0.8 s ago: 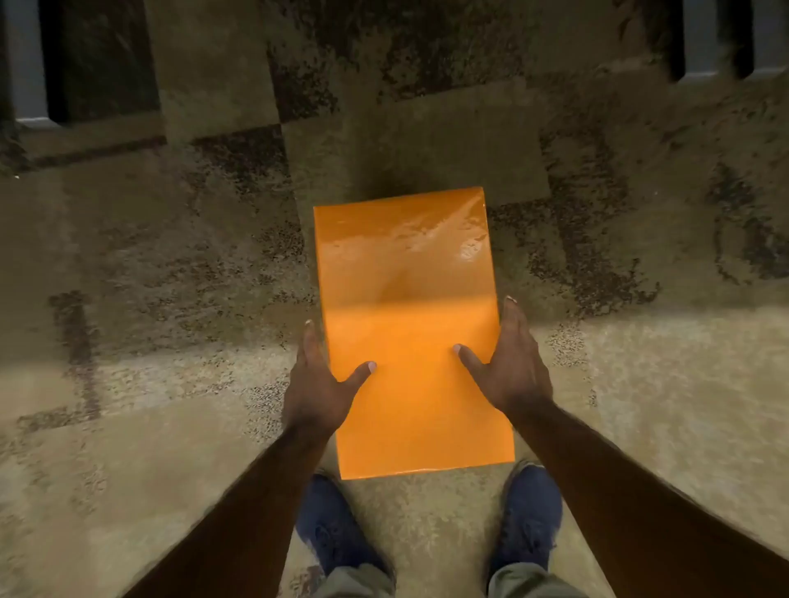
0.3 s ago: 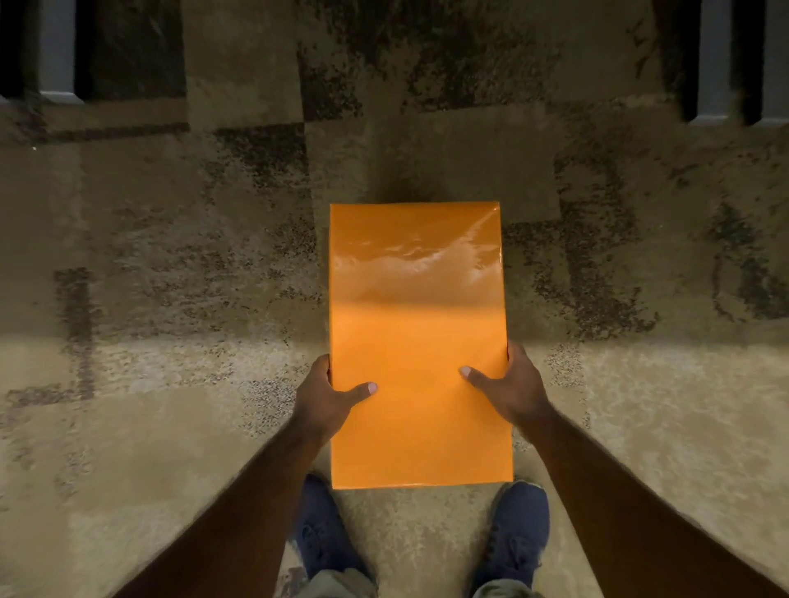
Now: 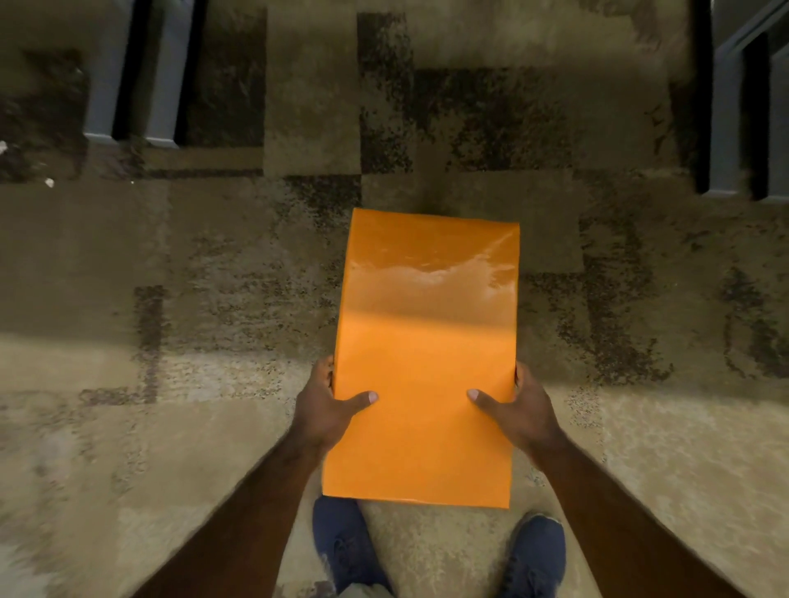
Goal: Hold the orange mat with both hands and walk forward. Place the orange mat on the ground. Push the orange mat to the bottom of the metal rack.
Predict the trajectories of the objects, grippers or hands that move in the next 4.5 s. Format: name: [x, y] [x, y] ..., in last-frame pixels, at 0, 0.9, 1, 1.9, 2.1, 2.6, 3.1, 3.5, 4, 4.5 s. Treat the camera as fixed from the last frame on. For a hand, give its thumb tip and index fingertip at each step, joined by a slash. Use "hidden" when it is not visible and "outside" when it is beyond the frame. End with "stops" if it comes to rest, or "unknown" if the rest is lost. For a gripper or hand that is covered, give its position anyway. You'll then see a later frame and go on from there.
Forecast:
glossy orange rectangular mat: [425, 355] [288, 184] [290, 169] [297, 154] [293, 151] [280, 132] [280, 132] [282, 138] [237, 104] [202, 54]
left hand: [377, 393]/[340, 359] [250, 229]/[222, 199] [254, 214]/[228, 187] [268, 184]/[250, 169] [267, 195]/[232, 172] [271, 225]/[251, 175] [264, 199]/[243, 155] [269, 195]/[238, 162] [228, 159]/[214, 138] [190, 94]/[184, 81]
right hand: [470, 391]/[500, 362] [349, 228]/[392, 203] [348, 213]/[386, 190] [342, 195]/[378, 170] [340, 205]/[383, 175] [325, 223]/[346, 184] [330, 188]/[356, 153] [343, 180]/[382, 164] [309, 145]/[337, 133] [263, 82]/[303, 77]

